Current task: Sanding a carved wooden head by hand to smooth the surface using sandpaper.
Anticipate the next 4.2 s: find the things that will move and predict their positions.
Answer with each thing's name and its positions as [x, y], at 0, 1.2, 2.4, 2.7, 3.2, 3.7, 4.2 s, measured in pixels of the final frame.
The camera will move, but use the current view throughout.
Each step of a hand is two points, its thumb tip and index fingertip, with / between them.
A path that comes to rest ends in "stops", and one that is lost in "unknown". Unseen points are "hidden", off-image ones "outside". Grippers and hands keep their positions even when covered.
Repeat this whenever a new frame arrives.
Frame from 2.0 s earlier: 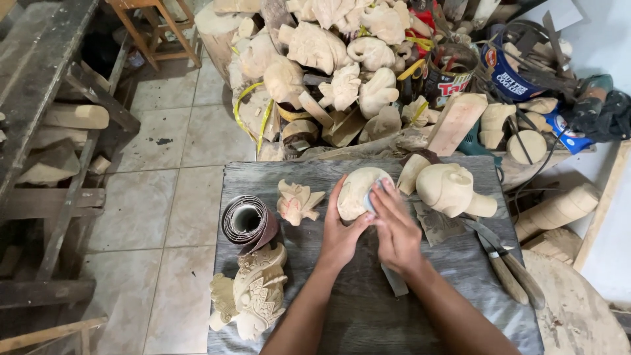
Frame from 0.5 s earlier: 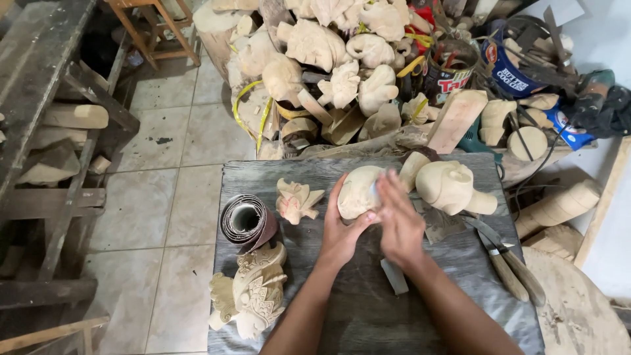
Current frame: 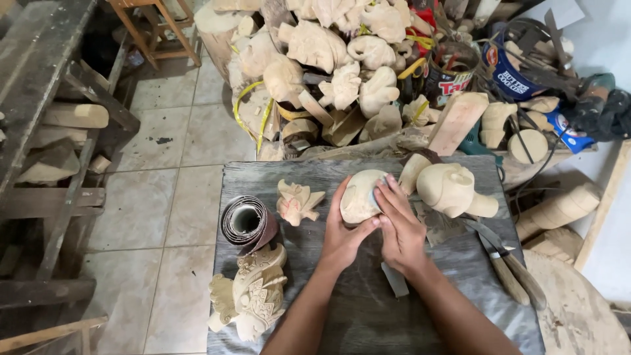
small blue-grey sandpaper piece: [378, 194] [372, 199] [366, 202] [368, 198] [383, 186] [374, 192] [387, 180]
left hand: [385, 220]/[350, 176] [367, 209]/[340, 173] [359, 205]/[337, 173] [363, 204]/[339, 172] [375, 216]/[346, 175] [369, 214]/[340, 175] [377, 216]/[349, 174]
right hand: [382, 213]/[374, 189] [375, 215]/[371, 194] [371, 218]/[366, 196] [370, 216]/[365, 195] [386, 200]/[382, 175] [375, 211]/[371, 189] [394, 196]/[389, 173]

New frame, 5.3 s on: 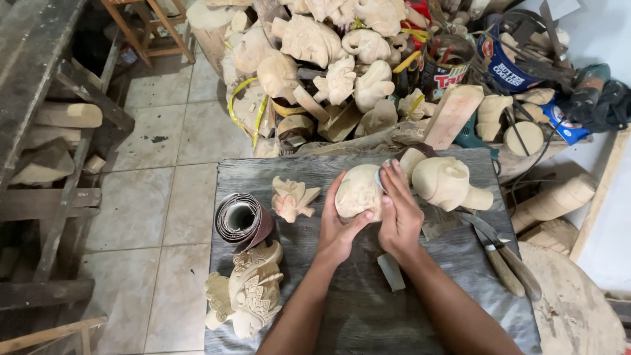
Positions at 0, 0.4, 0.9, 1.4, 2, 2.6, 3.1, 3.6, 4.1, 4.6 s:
small blue-grey sandpaper piece: [381, 178] [382, 181] [373, 189] [384, 177] [374, 188] [370, 192] [381, 183] [376, 186] [381, 183] [376, 188]
right hand: [385, 194]/[381, 172] [388, 196]/[383, 173] [379, 206]/[373, 183] [390, 193]/[385, 169] [379, 206]/[374, 183] [373, 210]/[367, 189] [386, 199]/[380, 174] [381, 201]/[375, 179] [385, 200]/[381, 176] [381, 205]/[375, 184]

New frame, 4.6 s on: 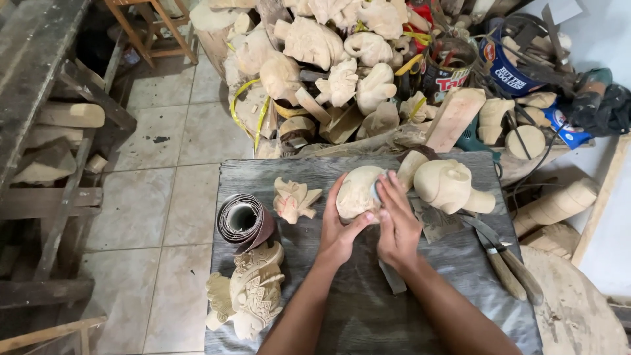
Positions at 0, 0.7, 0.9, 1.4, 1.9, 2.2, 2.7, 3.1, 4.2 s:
small blue-grey sandpaper piece: [378, 190] [387, 179] [384, 186] [385, 184] [386, 182] [380, 187] [373, 193] [381, 181] [375, 189]
left hand: [373, 215]/[344, 174] [376, 218]/[347, 173] [375, 218]/[346, 174] [375, 217]/[346, 173] [376, 219]/[347, 175] [377, 219]/[346, 174] [382, 221]/[348, 174] stops
right hand: [383, 207]/[377, 186] [392, 195]/[389, 172] [388, 202]/[383, 179] [391, 203]/[386, 178] [390, 197]/[387, 175] [385, 201]/[381, 177] [380, 213]/[371, 190] [386, 203]/[375, 182] [380, 211]/[370, 190]

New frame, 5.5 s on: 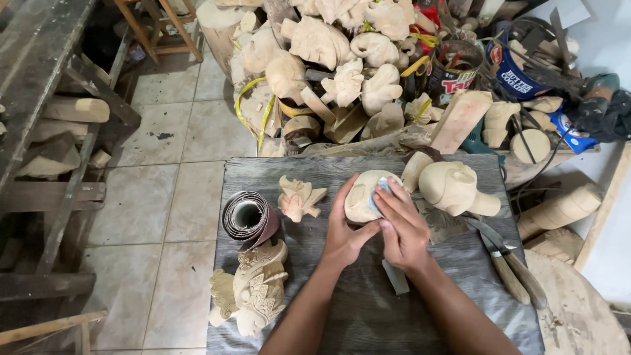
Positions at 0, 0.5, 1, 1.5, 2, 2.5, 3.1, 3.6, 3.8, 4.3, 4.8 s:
small blue-grey sandpaper piece: [380, 194] [394, 181] [383, 196] [389, 188] [396, 182] [396, 185] [374, 199] [382, 184] [378, 192] stops
left hand: [392, 225]/[361, 175] [387, 225]/[357, 174] [381, 220]/[353, 174] [366, 211]/[347, 172] [356, 207]/[352, 176] [380, 219]/[349, 174] [372, 207]/[347, 175] stops
right hand: [382, 218]/[373, 197] [399, 200]/[392, 178] [385, 211]/[380, 191] [394, 205]/[391, 182] [400, 201]/[398, 176] [400, 202]/[397, 178] [377, 216]/[373, 195] [389, 202]/[383, 179] [384, 211]/[376, 189] stops

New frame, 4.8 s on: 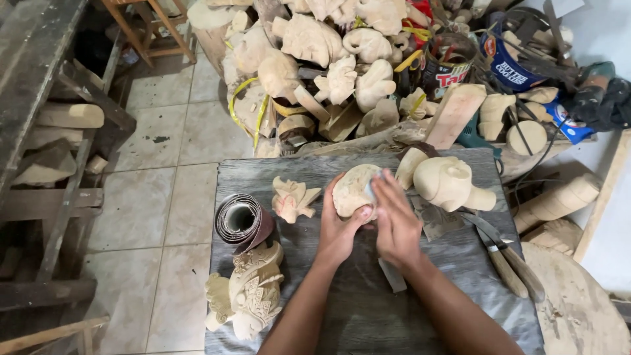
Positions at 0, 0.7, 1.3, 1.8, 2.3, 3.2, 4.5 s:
small blue-grey sandpaper piece: [372, 188] [368, 193] [380, 178] [373, 190] [371, 190] [383, 178] [383, 176]
left hand: [364, 206]/[339, 173] [367, 204]/[341, 172] [372, 209]/[343, 172] [366, 209]/[339, 175] [371, 208]/[342, 173] [372, 210]/[343, 173] [379, 216]/[350, 174]
right hand: [379, 207]/[371, 185] [373, 213]/[366, 191] [389, 194]/[382, 174] [376, 209]/[369, 187] [378, 207]/[369, 186] [390, 193]/[381, 172] [394, 189]/[382, 172]

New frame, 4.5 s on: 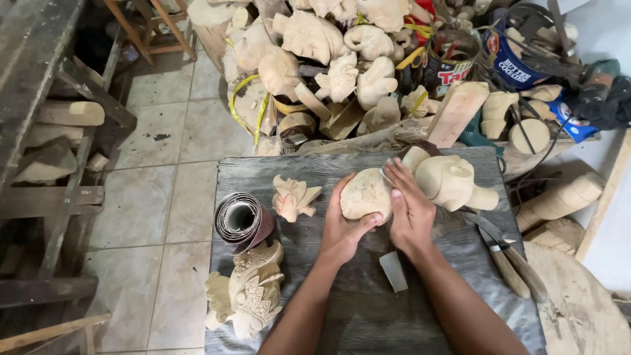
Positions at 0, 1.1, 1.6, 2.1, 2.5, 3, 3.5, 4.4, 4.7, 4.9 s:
small blue-grey sandpaper piece: [385, 175] [387, 176] [386, 173] [383, 178] [381, 179] [370, 190] [371, 192] [378, 180] [380, 177] [374, 182]
left hand: [381, 216]/[352, 173] [384, 218]/[353, 174] [382, 216]/[353, 174] [386, 220]/[357, 174] [387, 223]/[358, 177] [390, 221]/[363, 176] [388, 225]/[361, 178] stops
right hand: [397, 189]/[385, 171] [395, 188]/[381, 173] [398, 188]/[384, 172] [392, 195]/[379, 179] [391, 195]/[376, 180] [381, 209]/[367, 193] [385, 206]/[369, 190] [392, 196]/[376, 183] [394, 191]/[380, 178] [387, 201]/[373, 186]

